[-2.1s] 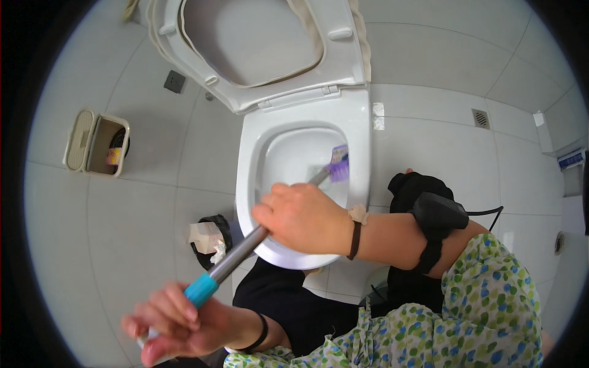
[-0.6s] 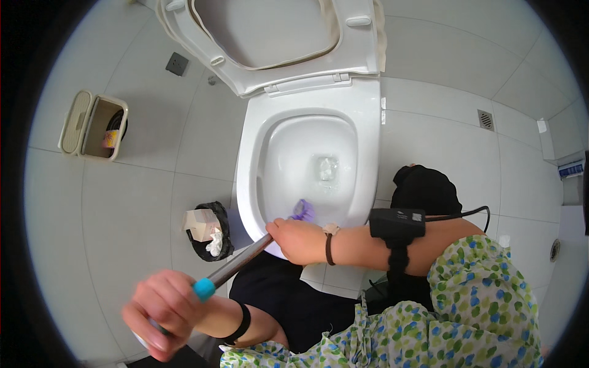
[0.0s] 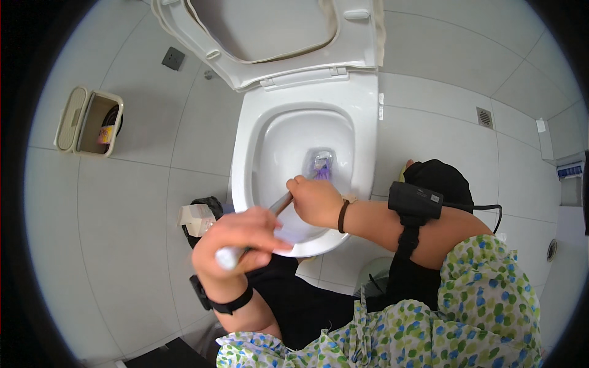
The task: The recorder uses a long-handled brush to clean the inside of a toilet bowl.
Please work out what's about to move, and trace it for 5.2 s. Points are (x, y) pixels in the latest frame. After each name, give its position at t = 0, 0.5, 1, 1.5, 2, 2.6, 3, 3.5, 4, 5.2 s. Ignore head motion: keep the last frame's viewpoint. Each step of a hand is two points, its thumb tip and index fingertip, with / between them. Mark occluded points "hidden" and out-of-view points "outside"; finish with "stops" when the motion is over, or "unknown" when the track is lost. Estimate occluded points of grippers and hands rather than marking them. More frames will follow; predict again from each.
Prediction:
long-handled toilet brush with purple head and teal grip: (281, 204) (288, 170) (286, 175) (295, 160) (290, 161) (292, 161) (287, 156) (287, 159) (244, 234) (244, 206)
left hand: (274, 260)/(283, 248) (279, 163)/(267, 150) (293, 164)/(271, 154) (331, 186)/(278, 146) (291, 153)/(278, 150) (315, 168)/(285, 141) (283, 151)/(274, 140) (322, 189)/(282, 139) (179, 253)/(172, 198) (86, 258)/(109, 248)
right hand: (300, 199)/(296, 193) (291, 174)/(281, 154) (283, 177)/(276, 149) (287, 161)/(292, 136) (280, 163)/(279, 128) (285, 167)/(278, 143) (275, 164)/(277, 152) (281, 164)/(279, 154) (252, 234)/(245, 222) (251, 206)/(257, 197)

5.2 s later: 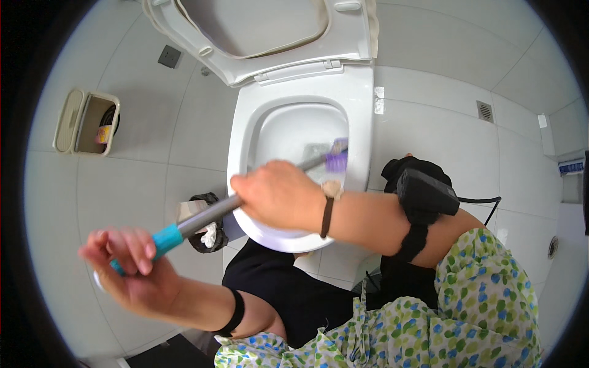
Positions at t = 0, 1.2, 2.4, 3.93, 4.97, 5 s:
long-handled toilet brush with purple head and teal grip: (235, 201) (221, 225) (232, 262) (245, 221) (244, 230) (249, 228)
left hand: (84, 255)/(105, 245) (155, 365)/(150, 314) outside/(84, 295) (127, 300)/(143, 259) (203, 345)/(227, 323) (200, 336)/(224, 317)
right hand: (244, 201)/(250, 192) (237, 217)/(227, 209) (252, 262)/(245, 252) (262, 212)/(252, 201) (257, 212)/(257, 204) (260, 213)/(260, 206)

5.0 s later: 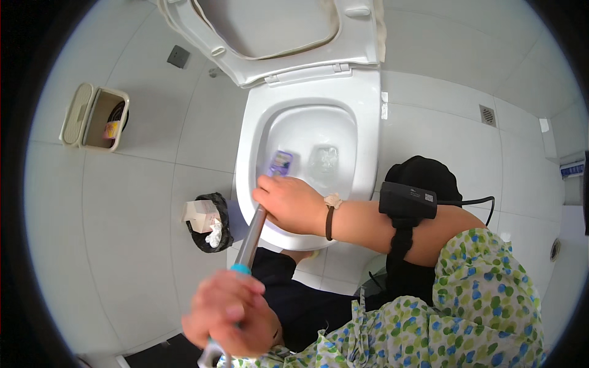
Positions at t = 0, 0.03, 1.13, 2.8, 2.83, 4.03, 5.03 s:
long-handled toilet brush with purple head and teal grip: (257, 222) (261, 220) (281, 225) (256, 173) (260, 173) (253, 148) (233, 230)
left hand: (215, 331)/(239, 309) (213, 322)/(237, 304) (265, 310)/(258, 301) (254, 146)/(255, 147) (255, 149)/(255, 150) (252, 142)/(258, 141) (167, 279)/(171, 220)
right hand: (267, 206)/(268, 198) (270, 207)/(271, 200) (309, 210)/(308, 202) (280, 229)/(298, 224) (266, 263)/(290, 255) (256, 205)/(257, 190) (252, 232)/(257, 222)

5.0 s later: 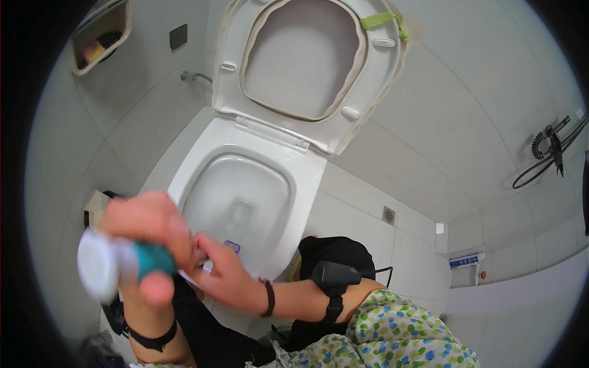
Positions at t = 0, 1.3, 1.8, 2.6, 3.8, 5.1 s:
long-handled toilet brush with purple head and teal grip: (195, 257) (273, 184) (304, 187) (268, 192) (287, 178) (225, 206)
left hand: (164, 301)/(165, 219) (214, 180)/(208, 181) (207, 196)/(199, 190) (207, 190)/(196, 189) (187, 185)/(186, 185) (228, 176)/(224, 175)
right hand: (186, 265)/(193, 255) (253, 192)/(255, 196) (288, 195)/(290, 197) (246, 205)/(247, 205) (267, 185)/(270, 190) (213, 210)/(226, 204)

